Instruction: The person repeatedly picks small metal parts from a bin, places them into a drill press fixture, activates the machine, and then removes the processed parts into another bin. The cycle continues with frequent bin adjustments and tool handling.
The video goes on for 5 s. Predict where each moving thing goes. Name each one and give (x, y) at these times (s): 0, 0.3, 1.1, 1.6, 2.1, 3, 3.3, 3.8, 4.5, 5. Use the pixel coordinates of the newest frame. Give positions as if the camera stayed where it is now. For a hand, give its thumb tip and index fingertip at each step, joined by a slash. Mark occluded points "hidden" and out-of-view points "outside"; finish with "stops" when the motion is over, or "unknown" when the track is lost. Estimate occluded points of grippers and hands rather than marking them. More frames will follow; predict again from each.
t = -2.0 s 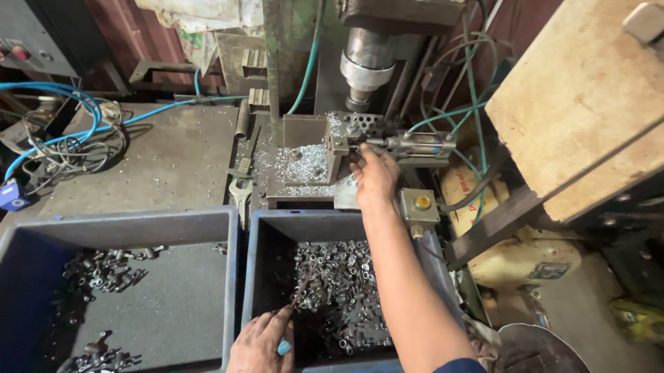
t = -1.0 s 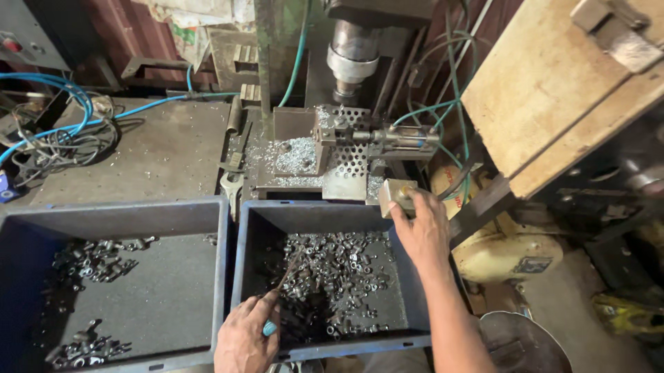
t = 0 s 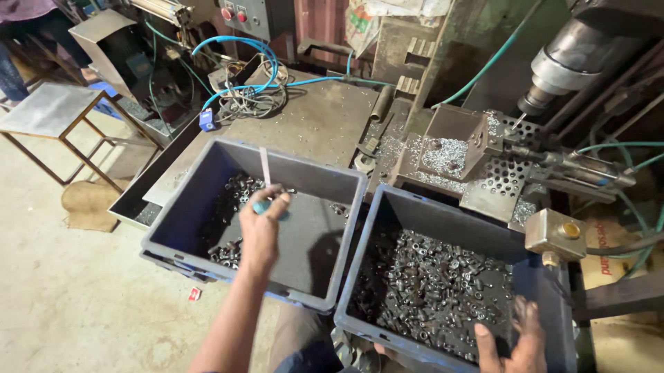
screwdriver with light blue handle: (266, 184) (264, 182) (268, 189) (245, 249) (282, 282) (381, 324) (388, 305) (399, 281) (412, 286) (406, 254)
small metal ring-ended part: hidden hidden hidden (291, 264) (338, 300) (427, 307) (458, 313) (453, 259) (566, 325) (548, 322)
left hand: (286, 198)/(283, 190) (265, 200)/(269, 198) (288, 214)/(283, 206) (289, 270)/(295, 270) (331, 299)/(327, 294) (414, 349)/(423, 329) (402, 344)/(418, 310) (389, 333)/(399, 273) (406, 300)/(414, 281) (494, 154)/(489, 156)
right hand: (480, 327)/(533, 308) (478, 337)/(533, 313) (503, 332)/(547, 313) outside outside/(621, 332) (430, 312)/(417, 299) (458, 322)/(454, 305) (441, 273)/(439, 256) (554, 343)/(561, 334) (538, 339)/(544, 329)

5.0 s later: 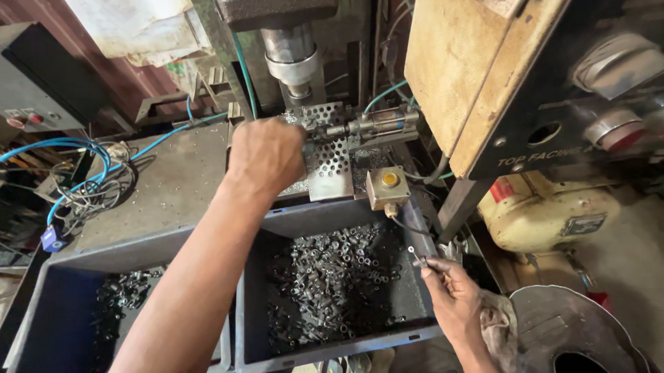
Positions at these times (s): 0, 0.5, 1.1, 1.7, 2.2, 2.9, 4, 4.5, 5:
screwdriver with light blue handle: (277, 269) (260, 245) (287, 307) (293, 302) (290, 304) (273, 300) (132, 279) (132, 286) (158, 319)
small metal ring-ended part: (417, 257) (418, 255) (326, 146) (323, 133) (310, 134) stops
left hand: (289, 148)/(289, 150) (261, 255)/(258, 243) (284, 323)/(279, 306) (292, 320)/(285, 305) (289, 326)/(281, 304) (280, 318)/(270, 299) (146, 294)/(149, 299) (160, 297)/(157, 301) (201, 308)/(198, 308)
right hand: (425, 273)/(427, 261) (429, 269)/(430, 258) (339, 145)/(341, 144) (339, 134)/(340, 131) (382, 175)/(387, 162) (355, 248)/(376, 206) (398, 296)/(400, 291) (394, 300)/(395, 295) (374, 306)/(397, 273)

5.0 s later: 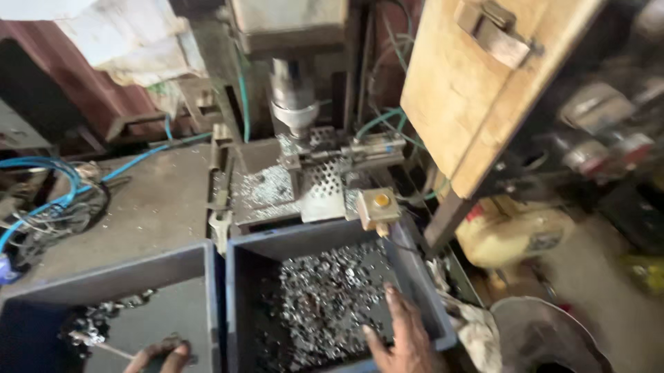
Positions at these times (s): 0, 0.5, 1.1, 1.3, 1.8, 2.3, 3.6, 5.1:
screwdriver with light blue handle: (133, 357) (267, 331) (276, 320) (290, 318) (278, 202) hidden (270, 314) (273, 306)
small metal ring-ended part: (174, 347) (324, 339) (361, 305) (403, 277) (412, 272) (406, 277) (319, 165) (307, 160)
left hand: (182, 342)/(179, 342) (321, 336)/(312, 336) (301, 361)/(273, 307) (297, 363)/(282, 314) (277, 213)/(275, 200) (289, 168)/(284, 172) (271, 319)/(271, 297) (272, 320)/(273, 296)
right hand: (369, 329)/(392, 293) (334, 357)/(329, 328) (368, 321)/(368, 302) (410, 289)/(410, 277) (419, 289)/(418, 277) (411, 294)/(411, 283) (328, 165)/(331, 166) (340, 232)/(363, 180)

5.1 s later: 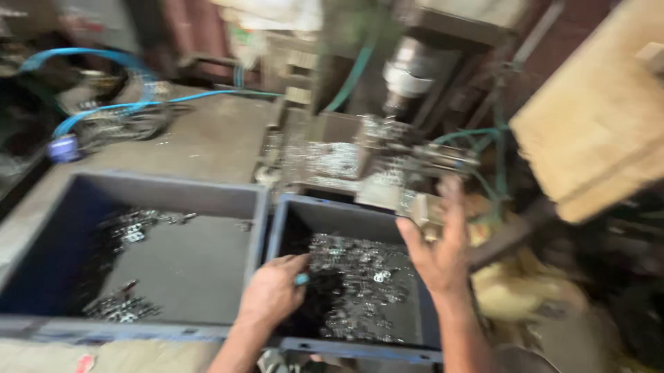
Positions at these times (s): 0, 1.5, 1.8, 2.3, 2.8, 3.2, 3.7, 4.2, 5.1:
screwdriver with light blue handle: (305, 269) hidden (134, 218) (311, 293) (324, 337) (280, 344) outside outside (295, 266)
small metal ring-ended part: hidden hidden hidden (355, 337) outside outside (327, 369) (335, 371) outside
left hand: (300, 281)/(307, 260) (152, 250)/(149, 244) (172, 245)/(165, 233) (347, 334)/(340, 318) outside/(352, 363) outside/(314, 363) outside outside (307, 302)/(307, 269)
right hand: (405, 222)/(442, 183) (375, 327)/(394, 302) (366, 320)/(384, 294) (358, 371)/(372, 334) outside/(363, 372) outside (333, 370)/(336, 360) outside/(344, 364) outside

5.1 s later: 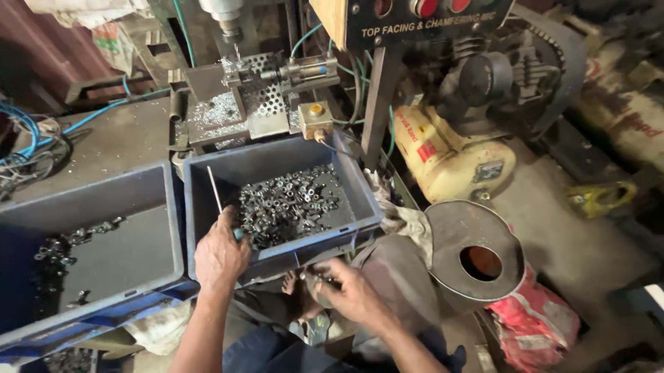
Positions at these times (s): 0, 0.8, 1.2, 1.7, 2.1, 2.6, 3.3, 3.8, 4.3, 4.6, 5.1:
screwdriver with light blue handle: (222, 212) (238, 237) (239, 246) (239, 246) (239, 246) (239, 246) (239, 246) (245, 261) (215, 125) (232, 81) (205, 145)
small metal ring-ended part: (314, 278) (335, 191) (346, 192) (332, 194) (332, 193) (322, 197) (322, 182) (330, 178) (331, 185) stops
left hand: (243, 236)/(231, 209) (252, 230)/(226, 217) (275, 252)/(259, 228) (286, 289)/(268, 282) (297, 301)/(277, 303) (300, 344)/(296, 348) (205, 308)/(202, 300) (235, 259)/(235, 264) (224, 134)/(215, 128) (228, 90)/(228, 83) (216, 157)/(213, 151)
right hand: (315, 283)/(313, 269) (326, 209)/(330, 203) (323, 201)/(328, 199) (320, 198)/(325, 194) (328, 194)/(333, 192) (334, 190)/(339, 188) (338, 204)/(344, 197) stops

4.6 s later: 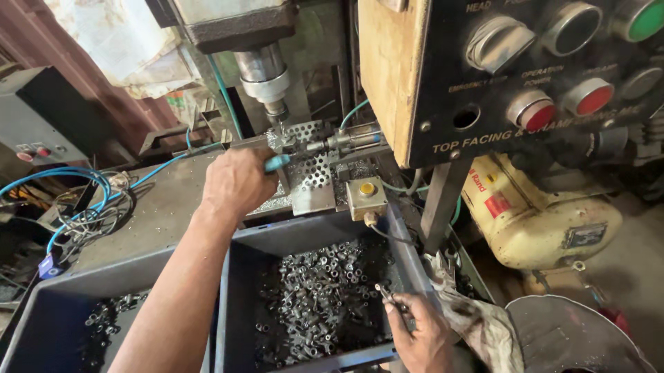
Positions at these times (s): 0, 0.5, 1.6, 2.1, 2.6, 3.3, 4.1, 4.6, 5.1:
screwdriver with light blue handle: (276, 162) (246, 224) (259, 252) (259, 253) (261, 251) (262, 253) (109, 329) (124, 346) (128, 342)
small metal ring-ended part: (385, 294) (385, 294) (306, 151) (291, 149) stops
left hand: (271, 172)/(272, 162) (257, 237)/(255, 228) (263, 273)/(263, 251) (264, 270)/(263, 250) (265, 269)/(264, 251) (266, 270)/(266, 252) (114, 353)/(116, 354) outside/(131, 369) (137, 368)/(136, 362)
right hand: (390, 305)/(396, 297) (394, 303)/(401, 294) (330, 146)/(332, 145) (323, 149)/(324, 148) (369, 189)/(381, 181) (367, 302)/(384, 256) (348, 310)/(370, 266) (340, 319)/(375, 269) (330, 323)/(349, 273)

